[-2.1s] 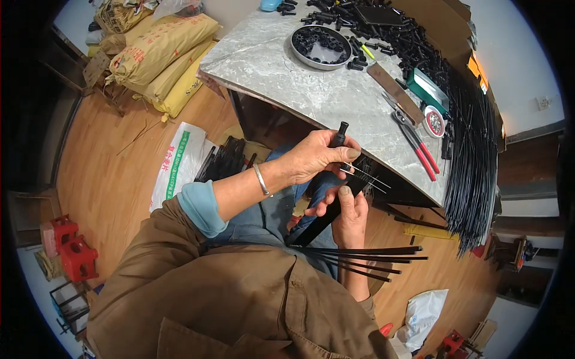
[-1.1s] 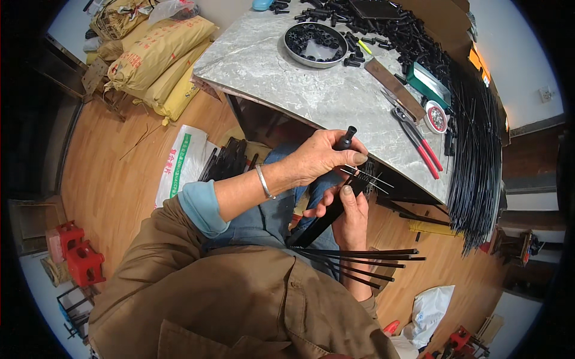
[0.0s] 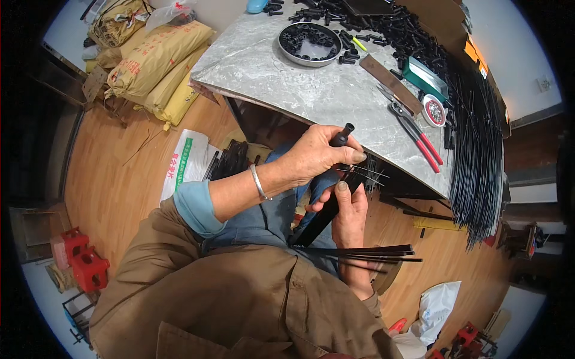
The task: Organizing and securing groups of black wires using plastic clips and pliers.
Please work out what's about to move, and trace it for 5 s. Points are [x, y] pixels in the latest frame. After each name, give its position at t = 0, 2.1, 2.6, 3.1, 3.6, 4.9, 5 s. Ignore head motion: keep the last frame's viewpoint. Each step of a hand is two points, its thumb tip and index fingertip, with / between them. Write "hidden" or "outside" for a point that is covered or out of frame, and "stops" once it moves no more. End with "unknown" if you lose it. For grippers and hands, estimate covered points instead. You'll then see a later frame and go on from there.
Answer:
left hand: [362, 158]/[359, 156] [340, 176]/[342, 167] [355, 104]/[370, 133] [369, 130]/[371, 156] [368, 139]/[371, 141] [361, 140]/[372, 135] [361, 141]/[370, 134]
right hand: [341, 181]/[338, 176] [342, 183]/[343, 176] [343, 178]/[351, 165] [341, 173]/[342, 167] stops

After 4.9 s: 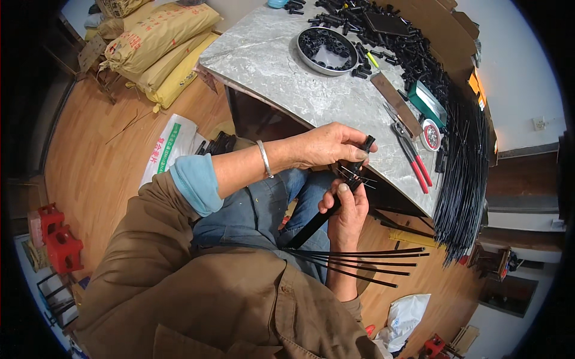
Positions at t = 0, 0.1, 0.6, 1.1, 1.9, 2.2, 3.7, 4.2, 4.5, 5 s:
bundle of black rods with plastic hub: [331, 210] [331, 210] [331, 210] [331, 210] [330, 207] [334, 214] [326, 210] [333, 216] [335, 208] [330, 196]
left hand: [368, 157]/[376, 152] [368, 157]/[375, 151] [367, 161]/[374, 155] [365, 155]/[373, 155] [346, 191]/[355, 176] [349, 198]/[359, 186] [340, 183]/[351, 168] [346, 190]/[356, 176] [348, 177]/[356, 164] [360, 171]/[358, 157]
right hand: [344, 184]/[341, 179] [343, 184]/[340, 179] [343, 184]/[341, 182] [345, 186]/[341, 179] [338, 194]/[331, 195] [344, 201]/[332, 196] [337, 189]/[327, 193] [347, 195]/[337, 176] [349, 190]/[345, 177] [348, 175]/[354, 162]

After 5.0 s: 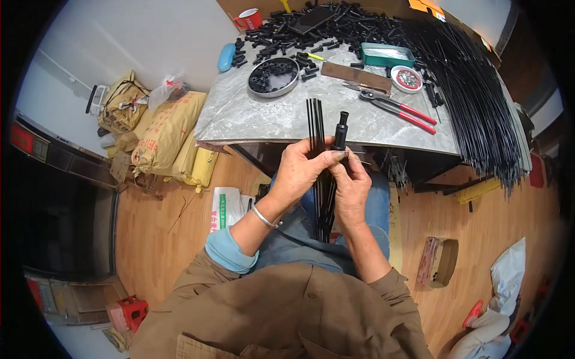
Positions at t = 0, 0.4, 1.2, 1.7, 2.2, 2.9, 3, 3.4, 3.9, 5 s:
bundle of black rods with plastic hub: [326, 187] [325, 188] [324, 190] [326, 190] [367, 220] [335, 188] [336, 188] [338, 190] [334, 182] [330, 185]
left hand: [334, 151]/[332, 141] [332, 156]/[332, 145] [331, 160]/[331, 153] [330, 162]/[331, 150] [384, 222]/[388, 216] [336, 152]/[341, 149] [336, 153]/[343, 147] [348, 161]/[350, 152] [337, 148]/[343, 142] [330, 152]/[342, 148]
right hand: [331, 161]/[335, 147] [329, 171]/[338, 171] [324, 170]/[334, 179] [333, 172]/[336, 181] [333, 182]/[322, 182] [339, 180]/[351, 179] [343, 177]/[352, 177] [353, 169]/[349, 170] [347, 162]/[344, 171] [342, 166]/[343, 175]

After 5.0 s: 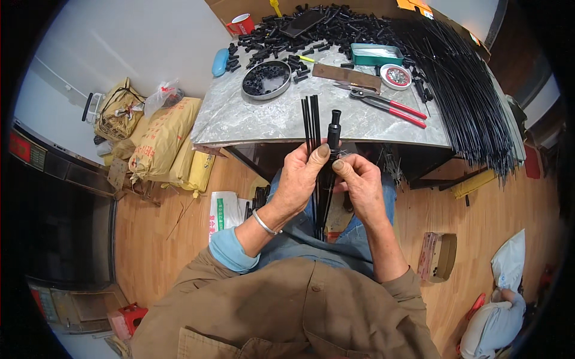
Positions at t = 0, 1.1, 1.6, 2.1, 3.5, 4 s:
left hand: [324, 147]/[335, 144] [328, 150]/[342, 151] [326, 151]/[341, 149] [320, 141]/[336, 146] [317, 147]/[332, 150] [312, 147]/[329, 151]
right hand: [336, 161]/[337, 170] [335, 165]/[340, 175] [333, 162]/[335, 149] [334, 161]/[341, 149] [336, 160]/[336, 158] [343, 164]/[333, 165]

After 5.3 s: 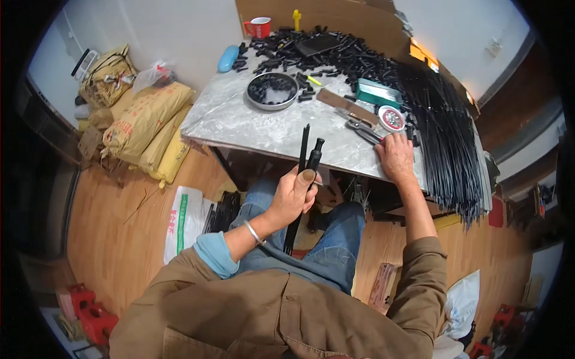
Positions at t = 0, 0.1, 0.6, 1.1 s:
red-handled pliers: [376, 140] [378, 142] [349, 203] [345, 230]
right hand: [380, 148]/[388, 144] [384, 147]/[391, 145] [364, 220]/[369, 210] [351, 246]/[353, 241]

